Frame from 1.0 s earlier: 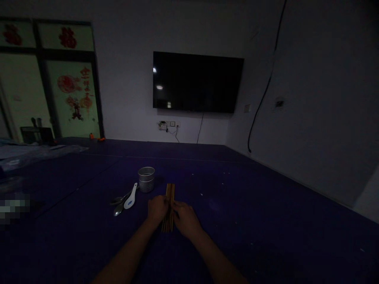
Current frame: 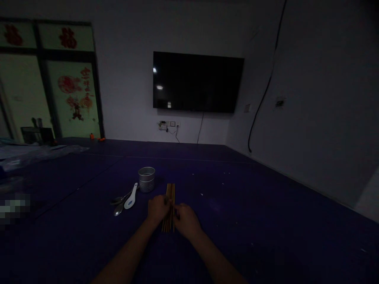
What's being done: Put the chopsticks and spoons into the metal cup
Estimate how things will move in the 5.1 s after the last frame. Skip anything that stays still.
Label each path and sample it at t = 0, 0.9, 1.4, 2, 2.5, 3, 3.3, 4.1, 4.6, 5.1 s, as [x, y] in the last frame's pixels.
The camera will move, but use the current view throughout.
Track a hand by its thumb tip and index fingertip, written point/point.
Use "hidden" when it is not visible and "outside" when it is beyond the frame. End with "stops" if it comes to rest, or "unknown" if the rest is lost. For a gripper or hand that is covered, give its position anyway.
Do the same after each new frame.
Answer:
right hand: [176, 217]/[171, 211] [181, 214]/[179, 216] [182, 211]/[181, 214] [178, 214]/[175, 219] [176, 213]/[174, 218] [174, 214]/[170, 216] [174, 213]/[172, 212] [172, 214]/[170, 210] [174, 212]/[171, 207] [174, 213]/[171, 205]

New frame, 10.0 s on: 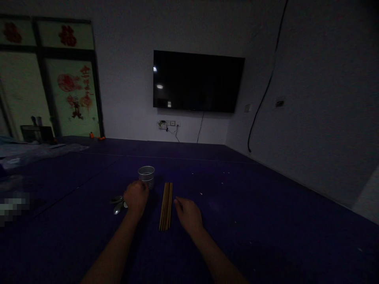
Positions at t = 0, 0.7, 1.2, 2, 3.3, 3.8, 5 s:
white ceramic soup spoon: [127, 204] [131, 195] [142, 181] [180, 193] [176, 204] stops
short metal spoon: [119, 199] [119, 199] [119, 199] [119, 199] [119, 199] [119, 199] [129, 192]
left hand: [145, 185]/[142, 188] [134, 191]/[132, 193] [150, 180]/[151, 177] [175, 195]/[176, 192] [165, 196]/[162, 198] [150, 188]/[147, 193] [129, 194]/[132, 192]
right hand: [176, 200]/[174, 201] [176, 201]/[175, 203] [174, 202]/[172, 198] [185, 197]/[181, 195] [183, 208]/[182, 211] stops

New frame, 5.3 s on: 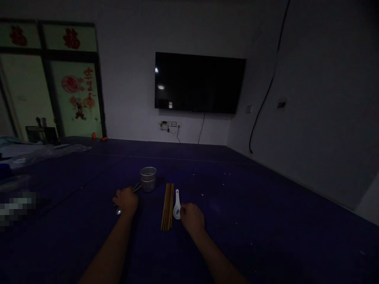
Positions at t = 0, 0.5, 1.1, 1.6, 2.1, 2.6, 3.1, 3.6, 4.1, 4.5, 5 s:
short metal spoon: [131, 193] [132, 191] [136, 175] [181, 188] [169, 184] [187, 187] [183, 200] stops
left hand: [130, 195]/[134, 194] [130, 192]/[133, 190] [134, 181]/[136, 173] [174, 197]/[180, 188] [171, 189]/[170, 181] [176, 196]/[177, 197] [177, 205]/[173, 207] [177, 209]/[173, 209] [175, 208]/[173, 209] [173, 203]/[173, 203] [171, 202]/[173, 197]
right hand: [183, 208]/[181, 211] [183, 209]/[180, 211] [183, 210]/[180, 214] [184, 207]/[180, 208] [172, 207]/[168, 210] [187, 199]/[185, 195] [190, 208]/[187, 205] [187, 211]/[187, 207] [187, 210]/[187, 206] [188, 209]/[188, 206] [180, 209]/[178, 207]

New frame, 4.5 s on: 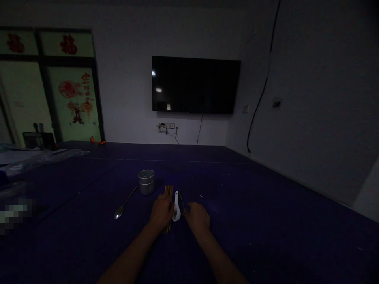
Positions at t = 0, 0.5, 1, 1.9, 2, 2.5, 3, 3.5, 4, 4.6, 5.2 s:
left hand: [173, 206]/[173, 205] [170, 204]/[172, 200] [170, 205]/[172, 203] [168, 205]/[170, 203] [168, 204]/[169, 204] [170, 202]/[168, 203] [168, 203]/[168, 204] [168, 202]/[168, 204] [142, 185]/[141, 182] [128, 199]/[128, 195] [129, 199]/[129, 195]
right hand: [187, 210]/[187, 208] [180, 212]/[177, 209] [177, 215]/[175, 213] [176, 213]/[171, 214] [176, 213]/[170, 214] [175, 214]/[168, 214] [174, 214]/[166, 213] [173, 213]/[168, 211] [178, 204]/[174, 202] stops

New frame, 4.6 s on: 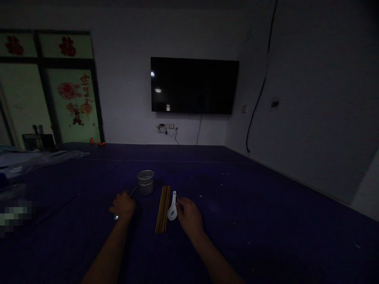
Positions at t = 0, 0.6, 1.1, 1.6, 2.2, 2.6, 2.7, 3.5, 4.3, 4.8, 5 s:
long metal spoon: [126, 202] [126, 201] [126, 197] [151, 178] [187, 193] [194, 195] [195, 195] [189, 187] [186, 202] stops
left hand: [128, 199]/[128, 195] [128, 200]/[129, 196] [127, 196]/[126, 192] [146, 188]/[150, 177] [179, 205]/[186, 195] [186, 211]/[183, 201] [188, 215]/[181, 207] [183, 209]/[180, 203] [167, 202]/[168, 201] stops
right hand: [178, 204]/[174, 203] [178, 204]/[174, 203] [178, 204]/[174, 204] [178, 201]/[175, 196] [183, 195]/[177, 200] [195, 190]/[190, 197] [198, 190]/[192, 197] [183, 192]/[178, 196] [191, 208]/[189, 209] [192, 210]/[188, 211] [192, 211]/[188, 212]

